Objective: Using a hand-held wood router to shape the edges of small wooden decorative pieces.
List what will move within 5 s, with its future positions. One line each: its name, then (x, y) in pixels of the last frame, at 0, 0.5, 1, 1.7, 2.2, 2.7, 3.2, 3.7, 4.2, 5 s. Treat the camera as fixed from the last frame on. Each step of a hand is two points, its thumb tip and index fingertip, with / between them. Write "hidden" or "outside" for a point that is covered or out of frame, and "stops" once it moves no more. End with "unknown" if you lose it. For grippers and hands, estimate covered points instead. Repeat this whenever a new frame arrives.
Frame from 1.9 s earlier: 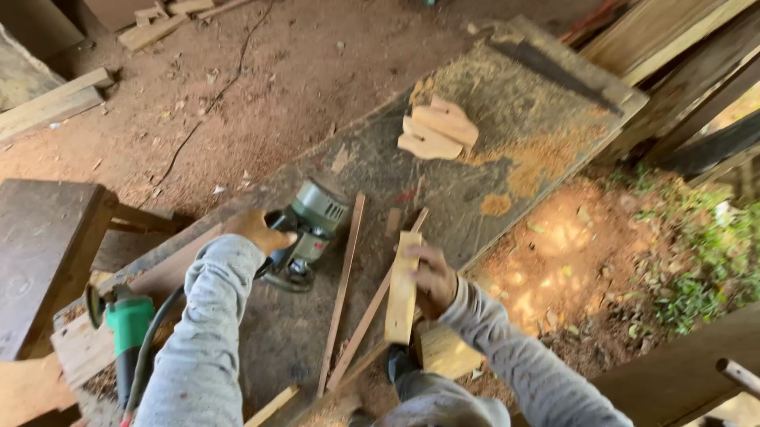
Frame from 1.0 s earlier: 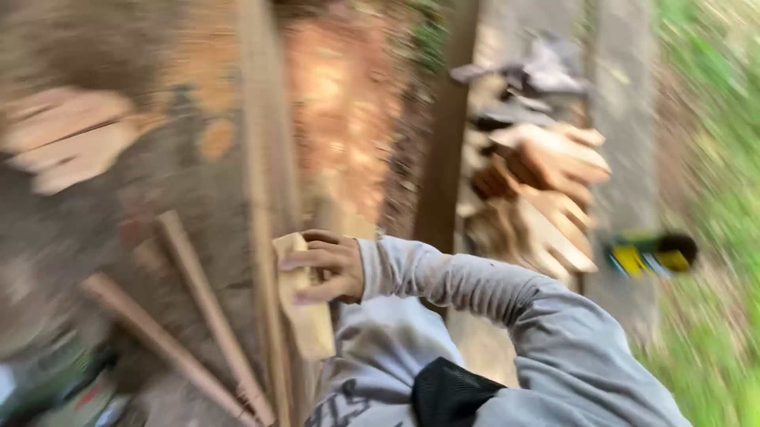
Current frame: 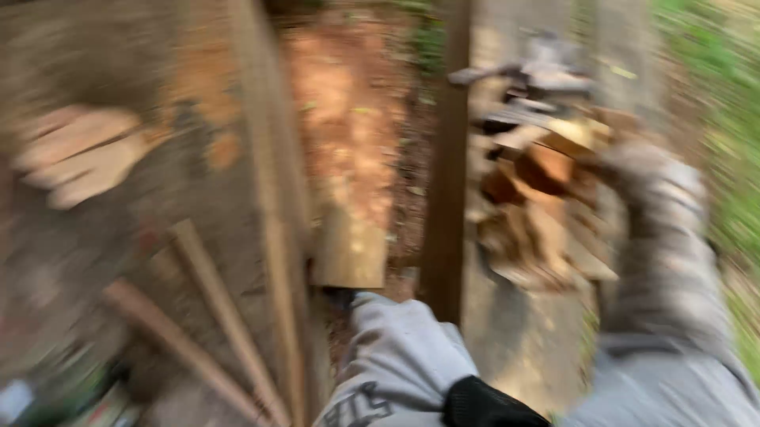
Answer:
green and silver wood router: (59, 389) (57, 425) outside (52, 426) outside outside (126, 386) (135, 382) (138, 379) (126, 372)
shaped wooden piece with slot: (90, 170) (90, 170) (98, 165) (94, 232) (159, 283) (198, 353) (199, 356) (221, 357) (225, 354) (228, 343)
left hand: (49, 400)/(32, 408) outside outside outside outside outside (204, 411)/(187, 416) (210, 417)/(199, 415) (203, 424)/(189, 422) (185, 426)/(174, 413)
right hand: (593, 164)/(608, 116) (265, 183)/(228, 163) (121, 208)/(96, 188) (117, 221)/(87, 202) (169, 280)/(145, 264) (218, 360)/(182, 319) (188, 348)/(162, 318) (196, 337)/(183, 332) (209, 336)/(195, 326) (204, 332)/(193, 320)

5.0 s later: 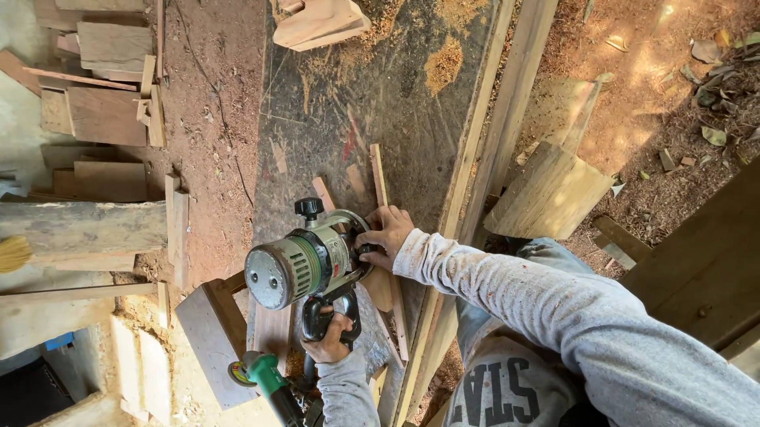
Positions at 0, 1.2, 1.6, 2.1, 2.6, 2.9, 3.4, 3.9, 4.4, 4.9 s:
green and silver wood router: (309, 263) (317, 280) (319, 293) (325, 303) (337, 312) (340, 317) (343, 330) (346, 340) (349, 343) (350, 345)
shaped wooden piece with slot: (378, 282) (378, 287) (379, 287) (364, 251) (362, 250) (359, 252) (363, 257) stops
left hand: (335, 322)/(330, 311) (346, 338)/(338, 329) (358, 347)/(349, 339) (368, 361)/(355, 351) (376, 370)/(364, 360) (380, 376)/(369, 367) (389, 386)/(376, 378) (392, 393)/(376, 383) (397, 395)/(381, 386) (398, 398)/(384, 388)
right hand: (365, 258)/(359, 244) (372, 273)/(365, 260) (374, 278)/(365, 266) (368, 265)/(352, 232) (363, 273)/(362, 232) (368, 279)/(361, 234) (375, 287)/(363, 233) (381, 292)/(363, 233) (385, 294)/(362, 234) (388, 294)/(361, 231)

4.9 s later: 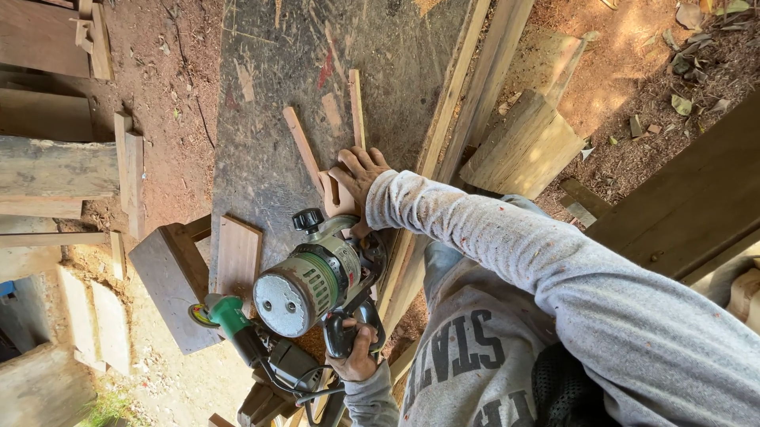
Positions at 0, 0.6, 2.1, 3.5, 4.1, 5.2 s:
green and silver wood router: (318, 282) (323, 280) (260, 247) (280, 154) (293, 151) (293, 136)
shaped wooden piece with slot: (340, 196) (342, 196) (330, 132) (330, 140) (353, 192) (353, 192)
left hand: (365, 333)/(352, 323) (367, 332)/(356, 323) (283, 297)/(281, 295) (318, 217)/(309, 215) (323, 220)/(315, 211) (308, 205)/(304, 196)
right hand: (359, 234)/(334, 167) (364, 234)/(336, 167) (361, 174)/(351, 179) (335, 167)/(324, 112) (349, 151)/(341, 137) (365, 147)/(349, 127)

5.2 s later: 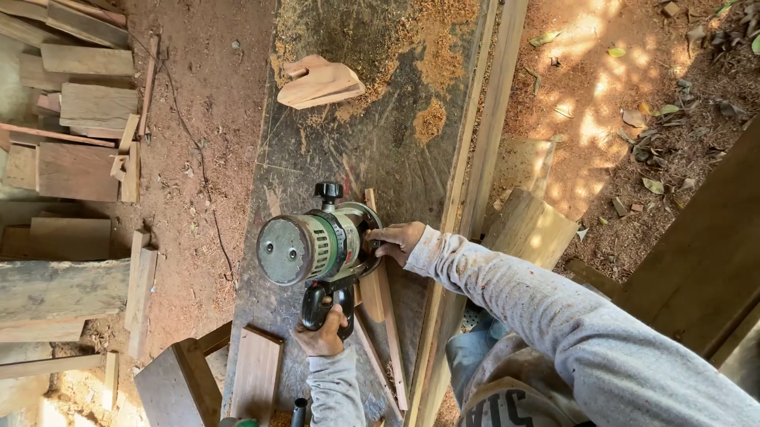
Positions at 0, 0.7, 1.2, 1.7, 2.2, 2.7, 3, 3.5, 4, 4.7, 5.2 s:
green and silver wood router: (318, 247) (319, 240) (321, 237) (323, 239) (319, 239) (313, 253) (312, 265) (306, 273) (304, 287) (308, 310) (307, 316)
shaped wooden piece with slot: (373, 291) (373, 291) (373, 291) (373, 291) (373, 291) (373, 291) (373, 291) (373, 291) (373, 291) (368, 255) (366, 254)
left hand: (333, 309)/(329, 301) (334, 303)/(331, 294) (336, 302)/(330, 293) (337, 302)/(332, 291) (337, 304)/(331, 295) (339, 315)/(332, 306) (337, 325)/(333, 316) (333, 335)/(327, 323) (342, 344)/(335, 334) (353, 366)/(342, 356) (358, 369)/(344, 361)
right hand: (382, 251)/(368, 236) (387, 245)/(375, 233) (388, 244)/(379, 232) (390, 243)/(381, 233) (386, 244)/(376, 231) (385, 251)/(371, 239) (380, 260)/(369, 248) (373, 271)/(363, 254) (371, 275)/(358, 259) (374, 290)/(359, 276) (377, 304)/(357, 279)

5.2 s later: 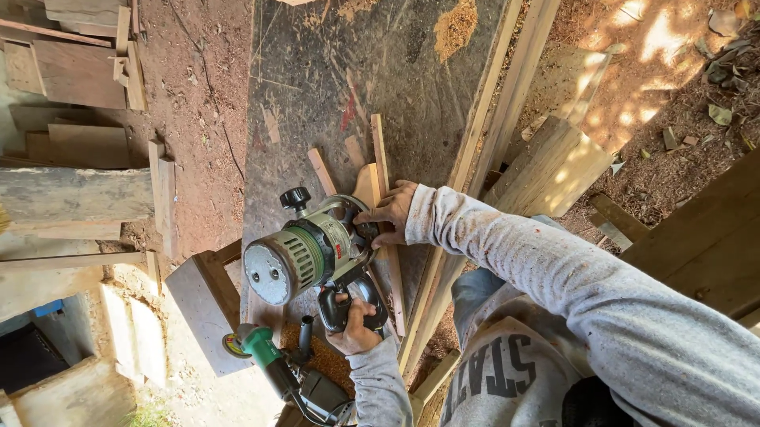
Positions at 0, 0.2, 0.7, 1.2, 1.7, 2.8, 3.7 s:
green and silver wood router: (306, 254) (307, 256) (307, 260) (306, 264) (291, 258) (271, 269) (269, 258)
shaped wooden piece with slot: (369, 192) (369, 191) (368, 191) (367, 192) (365, 208) (358, 231) (353, 261)
left hand: (356, 306)/(343, 298) (359, 306)/(345, 301) (359, 307)/(348, 302) (359, 309)/(346, 304) (322, 317)/(309, 308) (265, 289)/(261, 293) (263, 278)/(257, 274)
right hand: (378, 245)/(358, 219) (377, 247)/(357, 220) (377, 248)/(357, 220) (376, 248)/(356, 221) (379, 235)/(359, 202) (377, 222)/(354, 193) (381, 268)/(378, 232)

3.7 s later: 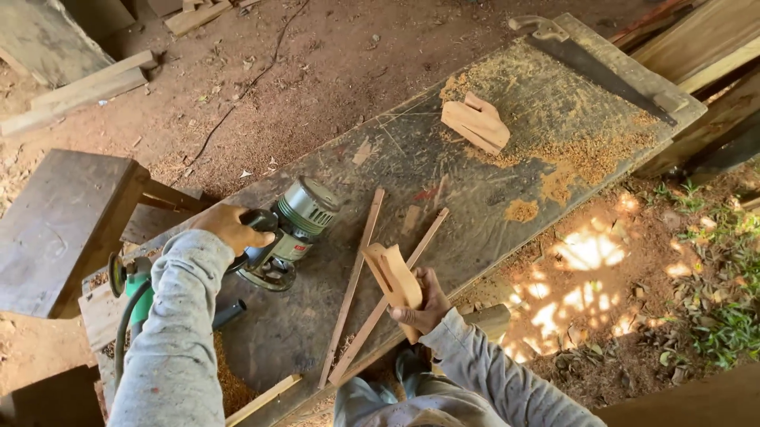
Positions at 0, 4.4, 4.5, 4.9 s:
green and silver wood router: (289, 231) hidden (284, 203) (266, 232)
shaped wooden piece with slot: (395, 285) outside outside hidden
right hand: (397, 308)/(408, 282) outside outside (590, 359)/(622, 344)

